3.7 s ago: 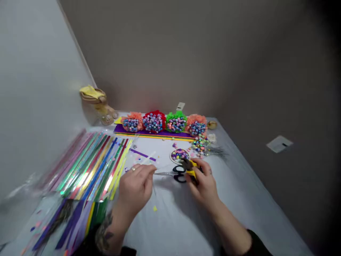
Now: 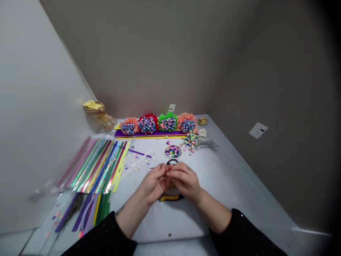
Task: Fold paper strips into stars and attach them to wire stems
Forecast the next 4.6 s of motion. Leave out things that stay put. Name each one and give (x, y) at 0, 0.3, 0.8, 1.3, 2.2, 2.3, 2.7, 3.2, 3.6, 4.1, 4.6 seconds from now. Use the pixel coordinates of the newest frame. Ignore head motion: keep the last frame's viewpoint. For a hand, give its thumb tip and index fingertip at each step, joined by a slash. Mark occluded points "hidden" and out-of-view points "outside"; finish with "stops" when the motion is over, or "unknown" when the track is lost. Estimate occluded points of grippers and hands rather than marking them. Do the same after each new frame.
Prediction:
thin wire stem: (166, 169) (217, 150) (200, 144) (207, 142) (162, 161) (160, 163) (163, 165) (163, 166) (165, 160) (165, 167) (164, 170)
shiny silver paper star: hidden hidden hidden hidden (156, 160) (156, 161) (159, 161) (160, 163) (158, 161) (161, 164) (162, 166)
left hand: (167, 168)/(165, 168) (171, 168)/(174, 167) (178, 149)/(180, 150) (185, 149)/(182, 147) (157, 159)/(155, 159) (157, 160)/(155, 160) (160, 161)/(161, 161) (160, 162)/(161, 163) (158, 161)/(160, 159) (161, 163)/(162, 163) (161, 166)/(161, 165)
right hand: (173, 177)/(166, 179) (231, 147)/(229, 145) (204, 147)/(199, 144) (212, 144)/(208, 142) (164, 162)/(162, 164) (163, 163)/(160, 166) (163, 168)/(164, 170) (163, 170)/(165, 172) (174, 160)/(174, 161) (165, 172)/(167, 174) (164, 173)/(167, 174)

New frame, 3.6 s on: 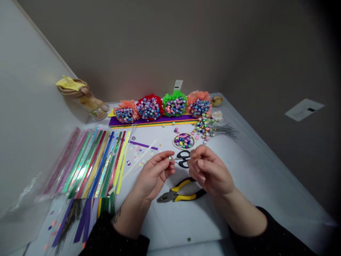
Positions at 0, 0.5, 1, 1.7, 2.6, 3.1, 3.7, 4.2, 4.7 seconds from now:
thin wire stem: (183, 160) (180, 166) (180, 170) (180, 170) (180, 170) (179, 169) (178, 170) (179, 171) (178, 167)
shiny silver paper star: (170, 159) (175, 163) (177, 166) (177, 166) (178, 165) (177, 166) (176, 167) (178, 167) (176, 165)
left hand: (171, 159)/(172, 155) (175, 163)/(175, 161) (178, 168)/(175, 163) (180, 169)/(175, 164) (179, 170)/(174, 164) (178, 167)/(174, 161) (179, 168)/(177, 163) (181, 171)/(177, 168) (177, 167)/(174, 165)
right hand: (198, 161)/(194, 159) (181, 172)/(184, 175) (180, 174)/(184, 176) (185, 174)/(186, 181) (183, 173)/(186, 177) (182, 172)/(185, 179) (181, 172)/(182, 180) (180, 171)/(184, 176) (178, 172)/(182, 175)

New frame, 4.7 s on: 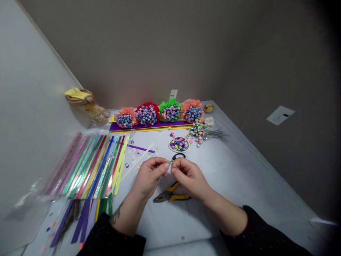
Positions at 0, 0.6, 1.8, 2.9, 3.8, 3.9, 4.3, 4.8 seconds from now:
thin wire stem: (172, 166) (171, 169) (173, 173) (182, 195) (186, 202) (186, 203) (178, 196) (174, 171)

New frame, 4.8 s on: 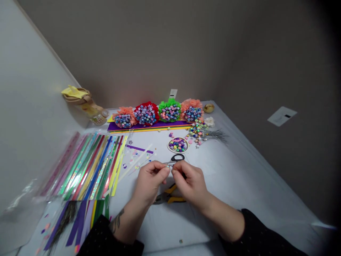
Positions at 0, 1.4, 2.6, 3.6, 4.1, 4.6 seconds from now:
thin wire stem: (173, 174) (188, 204) (190, 204) (189, 204) (188, 204) (184, 204)
left hand: (169, 169)/(167, 172) (169, 169)/(171, 166) (168, 168)/(169, 170) stops

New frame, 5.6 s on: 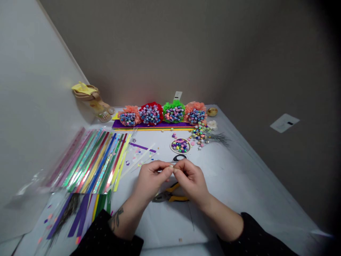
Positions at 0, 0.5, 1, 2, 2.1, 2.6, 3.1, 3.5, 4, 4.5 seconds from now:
thin wire stem: (189, 202) (177, 164) (177, 170) (196, 197) (196, 197) (196, 198) (197, 199) (197, 199) (197, 201) (189, 198)
left hand: (172, 168)/(173, 168) (168, 163)/(168, 159) (172, 168)/(173, 167) (173, 165)/(170, 166) (173, 164)/(171, 167) (174, 166)/(171, 167) (173, 165)/(172, 167) (172, 165)/(171, 168) (173, 172)/(175, 166) (175, 175)/(178, 172)
right hand: (174, 170)/(178, 176) (183, 161)/(182, 163) (178, 168)/(178, 171) (182, 174)/(183, 181) (182, 175)/(183, 182) (183, 176)/(184, 183) (182, 176)/(184, 181) (183, 177)/(183, 183) (184, 175)/(183, 183) (181, 177)/(178, 183)

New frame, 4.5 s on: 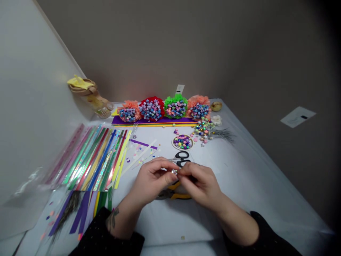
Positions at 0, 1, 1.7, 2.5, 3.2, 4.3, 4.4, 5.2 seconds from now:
thin wire stem: (192, 198) (200, 200) (201, 201) (197, 202) (181, 173) (194, 202) stops
right hand: (183, 175)/(181, 182) (177, 176)/(182, 178) (177, 176)/(183, 178) (176, 177)/(182, 179) (183, 177)/(180, 186) (177, 175)/(183, 179) stops

